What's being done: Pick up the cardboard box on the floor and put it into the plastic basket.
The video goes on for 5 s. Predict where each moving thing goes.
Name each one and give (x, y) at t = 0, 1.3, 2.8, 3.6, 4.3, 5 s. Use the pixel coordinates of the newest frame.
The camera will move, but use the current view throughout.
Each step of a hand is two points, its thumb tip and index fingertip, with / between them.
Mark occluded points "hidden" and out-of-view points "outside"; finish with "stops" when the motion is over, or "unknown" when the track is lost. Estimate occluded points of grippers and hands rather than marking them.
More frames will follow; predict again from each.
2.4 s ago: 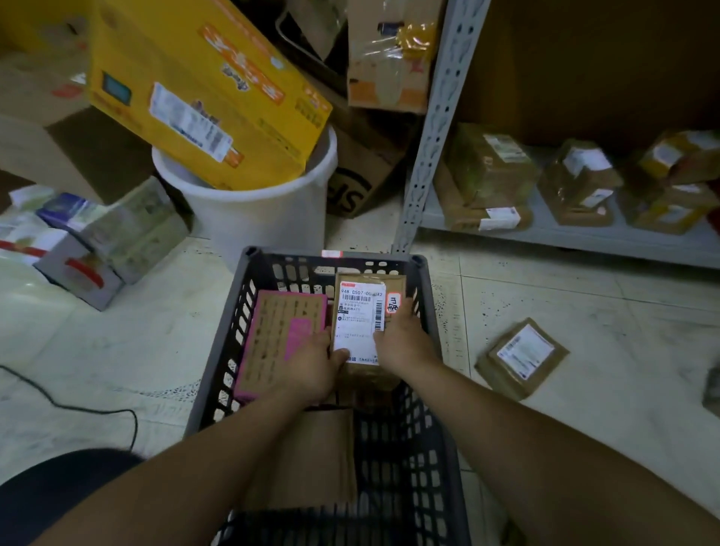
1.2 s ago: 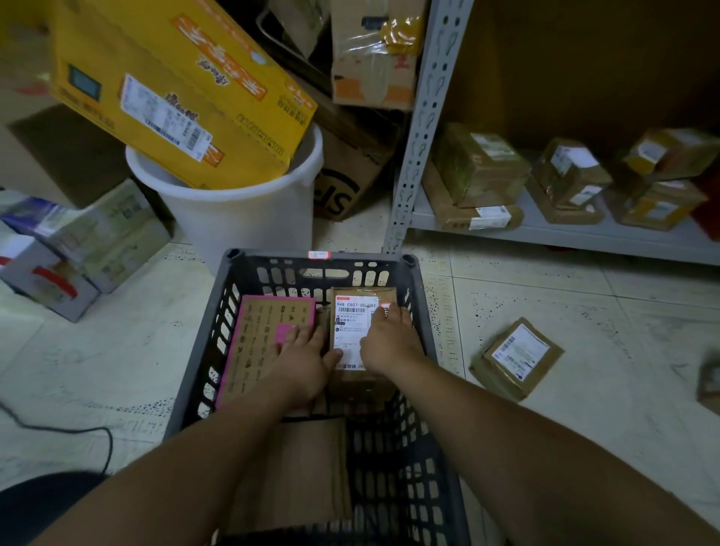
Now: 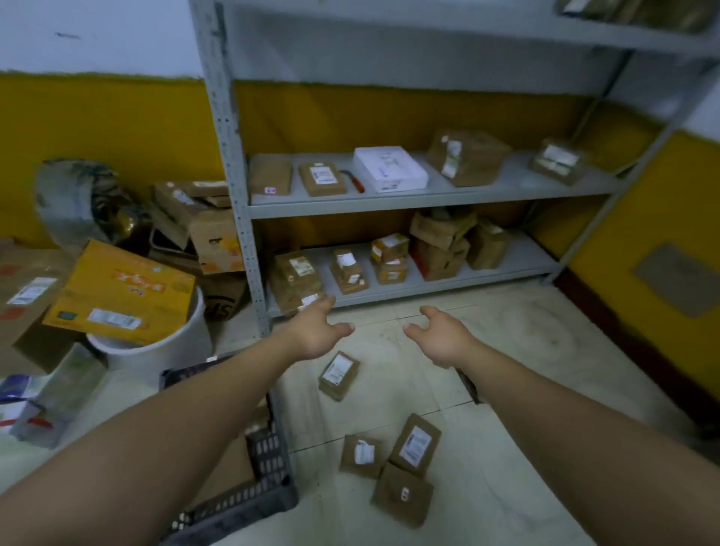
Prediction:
small tape-wrapped cardboard box: hidden (551, 329) (508, 343) (427, 325) (222, 373) (232, 436)
left hand: (355, 319)/(334, 292) (530, 302)/(505, 294) (508, 336)/(500, 337) (425, 323)/(411, 327) (200, 373)/(197, 376) (219, 437)/(223, 439)
right hand: (403, 320)/(423, 303) (571, 306)/(574, 304) (518, 328)/(521, 329) (431, 297)/(429, 294) (229, 341)/(243, 336) (233, 432)/(244, 398)

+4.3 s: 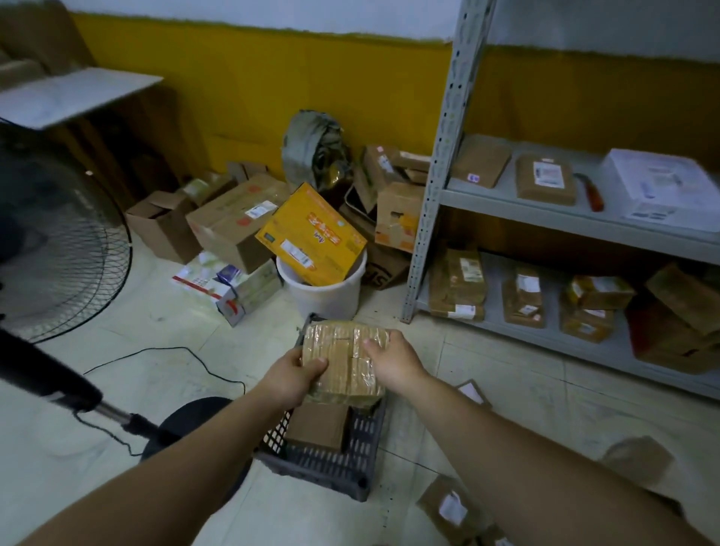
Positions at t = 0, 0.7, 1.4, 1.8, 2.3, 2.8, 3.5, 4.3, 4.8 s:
small tape-wrapped cardboard box: (345, 362) (337, 405) (345, 418) (349, 419) (350, 419) (348, 420) (349, 419) (350, 418) (356, 419)
left hand: (325, 356)/(322, 355) (327, 400)/(329, 403) (338, 416)/(340, 417) (344, 419)/(344, 416) (329, 429)/(330, 404) (316, 439)/(330, 408) (331, 440)/(336, 406) (331, 434)/(333, 401) (324, 398)/(323, 362)
right hand: (365, 334)/(382, 333) (339, 404)/(361, 378) (338, 431)/(358, 394) (348, 438)/(351, 395) (343, 439)/(351, 394) (339, 438)/(346, 392) (332, 437)/(348, 393) (330, 432)/(351, 392) (343, 402)/(374, 379)

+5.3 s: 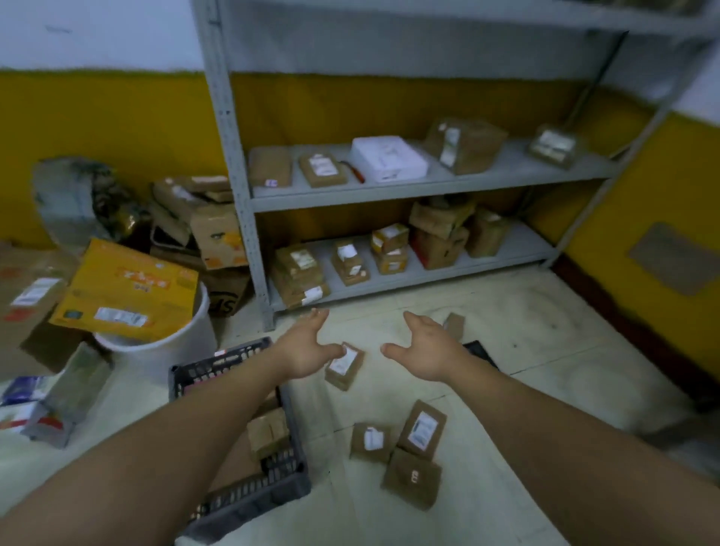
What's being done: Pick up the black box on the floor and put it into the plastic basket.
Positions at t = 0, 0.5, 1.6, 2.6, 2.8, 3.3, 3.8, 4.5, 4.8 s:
black box with barcode: (480, 356) (480, 356) (480, 356) (491, 345) (506, 315) (544, 250) (456, 266) (225, 332) (206, 329)
left hand: (345, 344)/(324, 306) (643, 323)/(601, 284) (510, 310)/(490, 304) (492, 355)/(480, 347) (506, 327)/(493, 316) (546, 260)/(528, 245) (464, 294)/(424, 270) (210, 362)/(181, 333) (188, 354)/(173, 331)
right hand: (379, 341)/(406, 306) (668, 302)/(681, 278) (526, 293)/(527, 290) (496, 342)/(498, 343) (514, 311)/(515, 311) (553, 239)/(546, 238) (473, 244)/(459, 236) (236, 307)/(240, 295) (218, 309)/(226, 302)

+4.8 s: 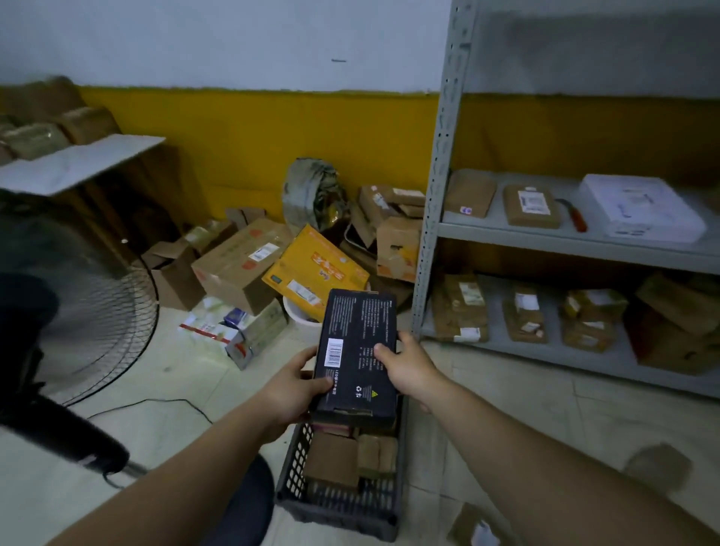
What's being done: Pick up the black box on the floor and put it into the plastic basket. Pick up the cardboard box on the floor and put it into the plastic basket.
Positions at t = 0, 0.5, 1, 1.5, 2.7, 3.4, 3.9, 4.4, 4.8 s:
black box with barcode: (357, 356) (335, 429) (327, 458) (327, 466) (332, 470) (330, 488) (331, 497) (328, 487) (322, 484)
left hand: (333, 378)/(329, 346) (321, 440)/(322, 428) (320, 470)/(315, 451) (320, 475)/(315, 451) (318, 467)/(332, 447) (310, 498)/(327, 470) (314, 496)/(323, 485) (322, 464)/(325, 448) (331, 459)/(341, 441)
right hand: (374, 339)/(384, 331) (346, 422)/(354, 416) (336, 453)/(343, 445) (336, 460)/(344, 455) (339, 467)/(349, 437) (341, 505)/(346, 475) (342, 514)/(347, 486) (343, 490)/(356, 470) (381, 470)/(404, 461)

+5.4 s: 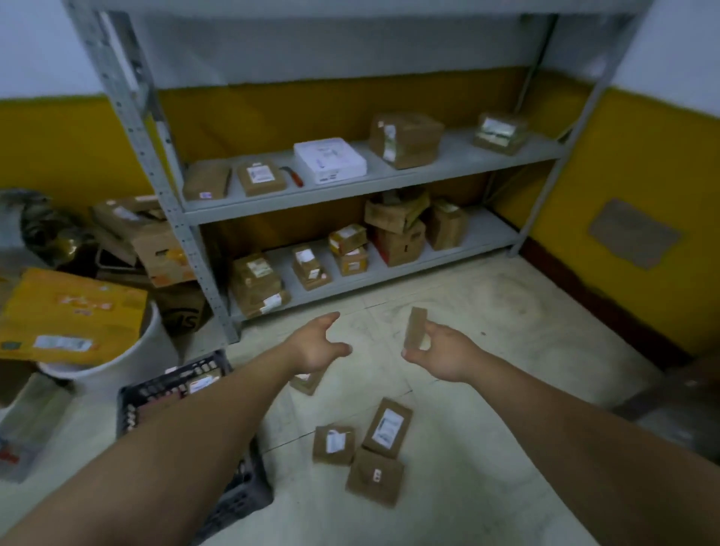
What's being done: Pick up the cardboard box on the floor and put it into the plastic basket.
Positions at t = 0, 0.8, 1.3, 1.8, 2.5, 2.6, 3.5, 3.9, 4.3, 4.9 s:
flat cardboard box with shipping label: (415, 329) (415, 329) (415, 329) (415, 326) (423, 305) (423, 289) (362, 229) (202, 299) (134, 338) (147, 377)
left hand: (353, 344)/(339, 307) (433, 259)/(416, 245) (431, 261)/(414, 259) (414, 312)/(400, 317) (432, 290)/(421, 291) (425, 268)/(410, 275) (377, 222)/(355, 212) (187, 305)/(160, 291) (95, 338)/(86, 332) (94, 381)/(84, 390)
right hand: (399, 347)/(421, 316) (474, 256)/(484, 247) (462, 250)/(463, 247) (419, 302)/(421, 297) (425, 273)/(430, 282) (431, 258)/(435, 266) (386, 191)/(379, 187) (218, 253)/(217, 239) (137, 282)/(153, 268) (150, 348)/(177, 340)

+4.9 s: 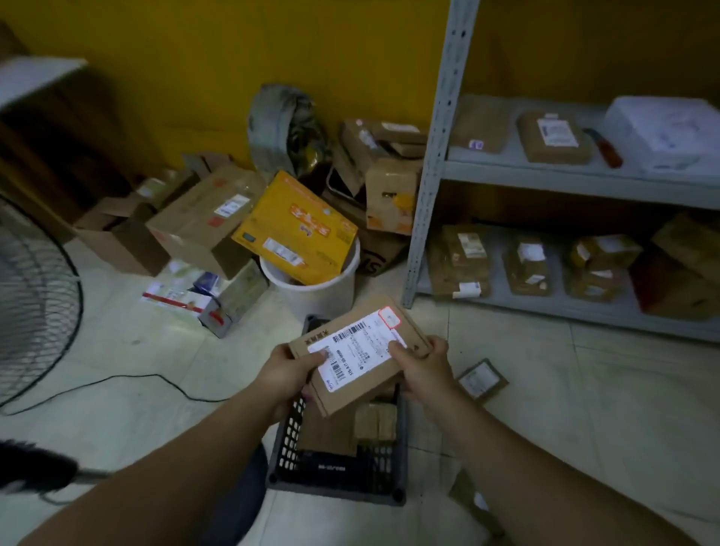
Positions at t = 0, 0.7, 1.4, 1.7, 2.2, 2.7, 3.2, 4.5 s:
flat cardboard box with shipping label: (359, 353) (329, 413) (327, 418) (327, 417) (327, 419) (326, 423) (327, 425) (340, 432)
left hand: (326, 354)/(310, 352) (309, 416)/(302, 401) (313, 423)/(303, 403) (315, 422)/(304, 400) (319, 423)/(308, 400) (325, 424)/(310, 395) (333, 430)/(317, 395) (359, 434)/(354, 399)
right hand: (391, 345)/(416, 341) (354, 404)/(363, 396) (350, 410)/(358, 400) (351, 409)/(355, 402) (352, 410)/(363, 394) (344, 411)/(356, 391) (345, 413)/(358, 397) (421, 441)/(447, 424)

